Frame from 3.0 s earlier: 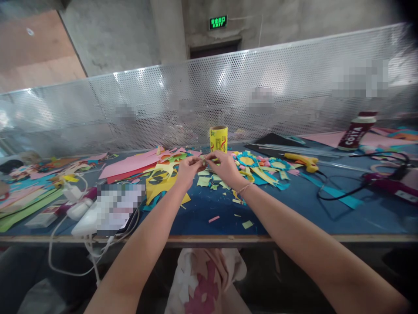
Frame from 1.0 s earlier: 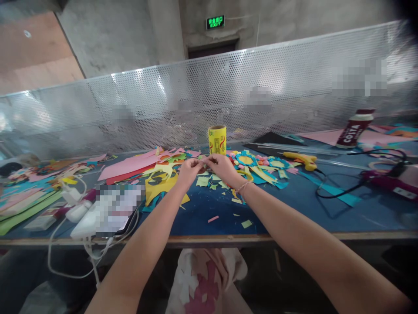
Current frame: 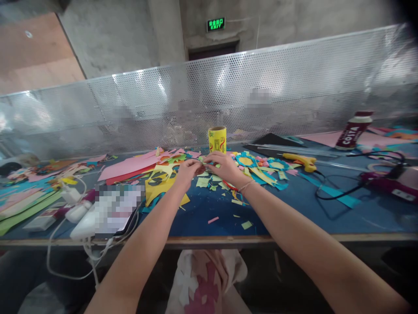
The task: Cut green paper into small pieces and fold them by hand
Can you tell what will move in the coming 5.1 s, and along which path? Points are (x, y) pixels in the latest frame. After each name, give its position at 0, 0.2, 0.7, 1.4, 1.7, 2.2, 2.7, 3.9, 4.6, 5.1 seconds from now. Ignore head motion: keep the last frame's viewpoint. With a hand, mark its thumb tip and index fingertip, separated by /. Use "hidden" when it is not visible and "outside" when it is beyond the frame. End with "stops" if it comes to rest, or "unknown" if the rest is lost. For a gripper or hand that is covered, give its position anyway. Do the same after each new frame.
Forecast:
right hand: (206, 165)/(202, 164) (205, 163)/(204, 164) (207, 160)/(207, 162) (208, 156)/(208, 158) (203, 161)/(205, 164) (204, 160)/(204, 164) (207, 162)/(199, 162) (209, 164)/(203, 165) (207, 167)/(203, 166) (206, 169)/(194, 163)

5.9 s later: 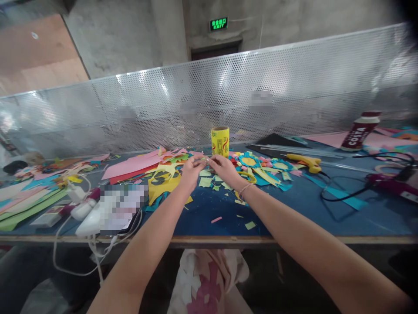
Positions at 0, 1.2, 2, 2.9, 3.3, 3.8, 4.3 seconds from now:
left hand: (207, 162)/(203, 157) (208, 167)/(203, 164) (206, 167)/(203, 165) (203, 163)/(199, 158) (209, 163)/(202, 157) (206, 160)/(203, 163) (208, 160)/(204, 169)
right hand: (208, 160)/(208, 164) (211, 168)/(210, 170) (208, 169)/(207, 172) (209, 162)/(207, 160) stops

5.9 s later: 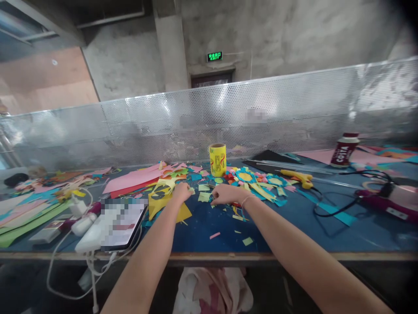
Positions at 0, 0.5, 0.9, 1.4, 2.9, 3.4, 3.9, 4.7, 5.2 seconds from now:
light green paper square: (204, 188) (204, 187) (205, 185) (203, 177) stops
left hand: (192, 192)/(190, 191) (202, 193)/(204, 190) (198, 187)/(199, 189) (204, 179)/(200, 183) (202, 179)/(202, 176) (203, 178)/(203, 177) (202, 174)/(201, 177) (200, 172)/(197, 173) (198, 171)/(196, 171)
right hand: (212, 205)/(219, 204) (214, 191)/(210, 190) (212, 189)/(212, 186) (207, 178)/(205, 178) (209, 181)/(199, 177) (212, 180)/(200, 177) (210, 181)/(199, 176) (204, 176)/(203, 177) (205, 177)/(203, 173)

